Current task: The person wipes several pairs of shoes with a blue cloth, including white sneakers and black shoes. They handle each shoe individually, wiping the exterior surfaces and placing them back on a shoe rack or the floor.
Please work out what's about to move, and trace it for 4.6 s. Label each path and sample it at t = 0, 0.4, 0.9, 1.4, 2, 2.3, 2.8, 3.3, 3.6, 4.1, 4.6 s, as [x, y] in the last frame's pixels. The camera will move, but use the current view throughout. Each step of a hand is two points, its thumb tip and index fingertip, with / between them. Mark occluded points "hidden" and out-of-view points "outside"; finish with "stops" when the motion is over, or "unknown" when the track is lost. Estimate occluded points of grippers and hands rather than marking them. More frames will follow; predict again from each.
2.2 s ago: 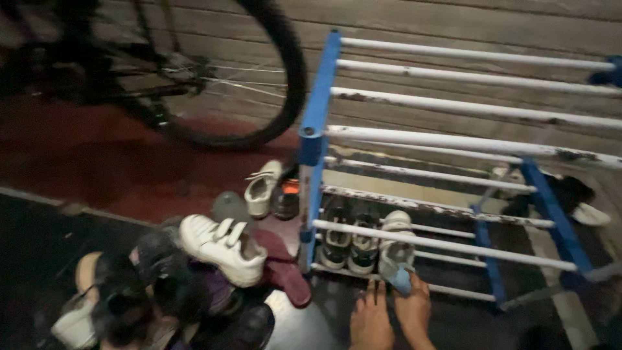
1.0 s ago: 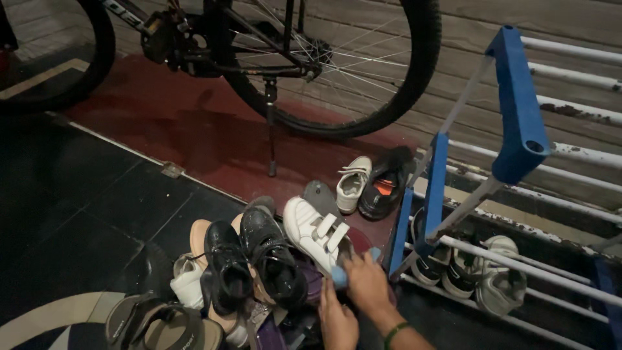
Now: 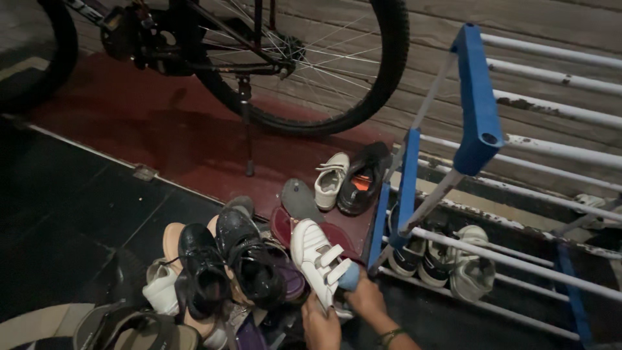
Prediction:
blue cloth: [349, 277] [356, 284] [401, 295] [551, 341] [489, 290] [479, 311] [496, 279] [540, 231] [417, 345] [430, 265] [510, 271]
white velcro sneaker: [320, 264] [322, 258] [341, 241] [330, 262] [373, 271] [373, 283] [372, 292] [372, 277] [362, 280] [370, 282] [403, 293]
left hand: [331, 309]/[313, 290] [330, 295]/[325, 289] [352, 286]/[363, 266] [315, 298]/[339, 268] [344, 305]/[373, 281] [356, 303]/[384, 282] [346, 304]/[374, 281] [340, 302]/[373, 280] [345, 298]/[378, 277] [342, 296]/[377, 276] [350, 305]/[392, 283]
right hand: [347, 296]/[363, 268] [357, 300]/[365, 274] [380, 280]/[390, 261] [537, 345]/[540, 286] [516, 321]/[502, 269] outside/[420, 322] [462, 327]/[458, 275] [553, 278]/[521, 219] outside [442, 309]/[414, 259] [484, 344]/[478, 284]

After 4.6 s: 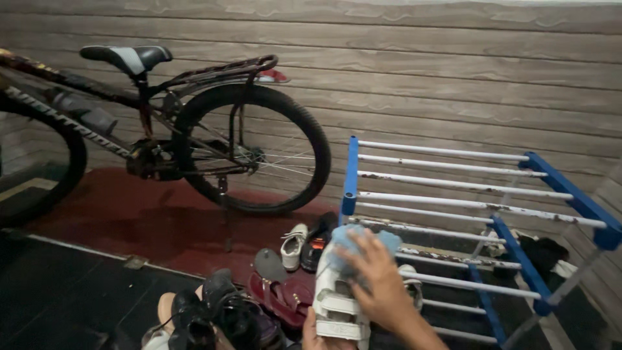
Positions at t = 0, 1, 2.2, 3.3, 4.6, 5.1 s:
blue cloth: [356, 247] [354, 251] [338, 289] [369, 286] [352, 292] [348, 248]
white velcro sneaker: [340, 297] [330, 297] [331, 282] [326, 291] [303, 282] [327, 285]
left hand: [309, 309]/[332, 290] [321, 311]/[334, 292] [310, 299]/[329, 281] [297, 293]/[303, 285] [279, 294]/[313, 276] [297, 288]/[330, 271]
right hand: [357, 284]/[343, 253] [365, 270]/[343, 250] [334, 315]/[320, 296] [362, 300]/[353, 292] [367, 310]/[346, 289] [356, 258]/[341, 250]

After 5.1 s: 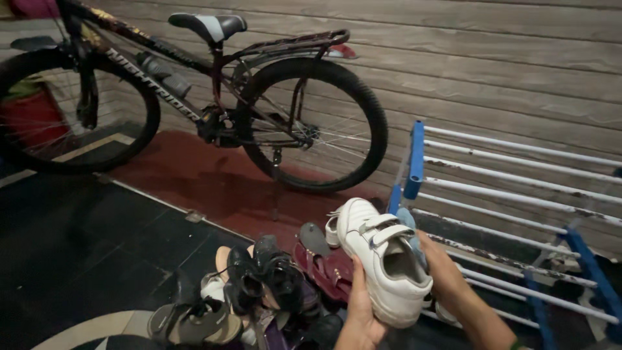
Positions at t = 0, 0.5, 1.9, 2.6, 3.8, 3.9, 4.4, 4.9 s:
blue cloth: [409, 229] [378, 259] [388, 221] [406, 332] [512, 341] [508, 335] [505, 321] [541, 336]
white velcro sneaker: [383, 261] [336, 264] [368, 263] [367, 318] [493, 307] [490, 306] [491, 301] [490, 298]
left hand: [353, 258]/[387, 248] [324, 268]/[350, 257] [341, 270]/[375, 258] [365, 312]/[375, 304] outside/[474, 316] [482, 348]/[473, 315] outside/[480, 321] outside/[522, 349]
right hand: [417, 240]/[400, 230] [377, 293]/[377, 263] [398, 239]/[389, 229] [406, 346]/[407, 341] [511, 337]/[518, 340] [503, 332]/[512, 337] [495, 323]/[510, 324] [533, 342]/[551, 336]

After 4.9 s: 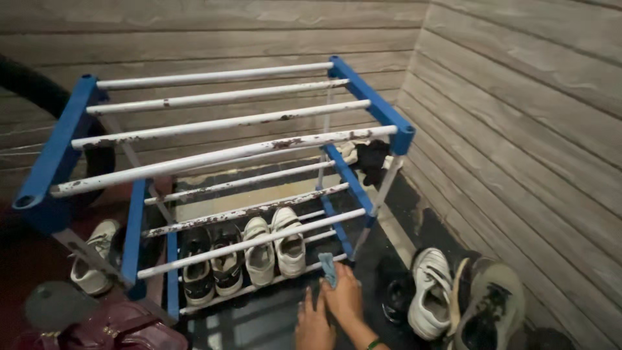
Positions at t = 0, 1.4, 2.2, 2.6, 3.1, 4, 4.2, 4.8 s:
blue cloth: [328, 267] [434, 299] [378, 310] [318, 317] [288, 285] [292, 259] [332, 309] [340, 298]
white velcro sneaker: [430, 292] [420, 296] [321, 330] [329, 330] [349, 334] [311, 313] [278, 308] [270, 304]
left hand: [332, 323]/[321, 285] [371, 338]/[351, 300] [294, 333]/[317, 313] [313, 341]/[319, 311] [320, 336]/[329, 308] [276, 318]/[314, 301] [244, 315]/[285, 291] [237, 304]/[272, 276]
right hand: [323, 279]/[335, 262] [426, 307]/[435, 302] [370, 335]/[377, 308] [345, 349]/[317, 329] [304, 323]/[278, 296] [317, 286]/[306, 256] [349, 313]/[327, 289] [354, 322]/[336, 290]

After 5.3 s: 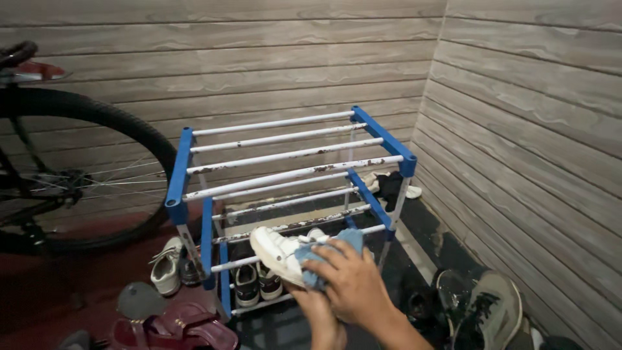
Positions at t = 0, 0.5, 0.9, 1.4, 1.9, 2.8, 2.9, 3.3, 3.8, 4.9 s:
blue cloth: [328, 255] [372, 250] [358, 245] [351, 230] [321, 245] [313, 253] [312, 272] [312, 304] [393, 314] [370, 262]
white velcro sneaker: [292, 260] [325, 276] [361, 269] [367, 284] [335, 296] [292, 279] [272, 282] [265, 310] [359, 301] [355, 256]
left hand: [305, 272]/[291, 264] [315, 270]/[303, 260] [359, 270]/[323, 250] [364, 285]/[334, 259] [330, 296]/[300, 267] [263, 290]/[285, 273] [245, 291]/[272, 271] [258, 315]/[258, 305] [336, 308]/[323, 302] [335, 281]/[336, 274]
right hand: [326, 285]/[309, 264] [383, 266]/[369, 239] [373, 274]/[346, 249] [363, 258]/[342, 233] [331, 281]/[313, 251] [326, 273]/[314, 256] [324, 281]/[314, 266] [311, 323]/[306, 304] [383, 317]/[386, 309] [364, 266]/[374, 264]

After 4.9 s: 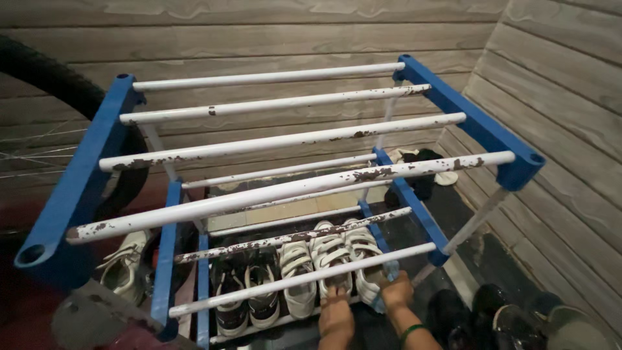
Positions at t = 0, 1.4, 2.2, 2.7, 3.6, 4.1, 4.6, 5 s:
blue cloth: [389, 275] [370, 289] [371, 298] [374, 309] outside outside outside outside
white velcro sneaker: [331, 259] [335, 273] stops
grey sneaker with black laces: [573, 331] [573, 331] [573, 331] [573, 331] outside outside [410, 344] outside
left hand: [343, 304]/[344, 293] [344, 326]/[343, 300] [350, 331]/[344, 298] outside/[355, 314] outside outside outside outside
right hand: [380, 280]/[394, 276] [371, 299]/[382, 286] [375, 309]/[384, 296] [381, 326]/[390, 302] outside outside outside outside

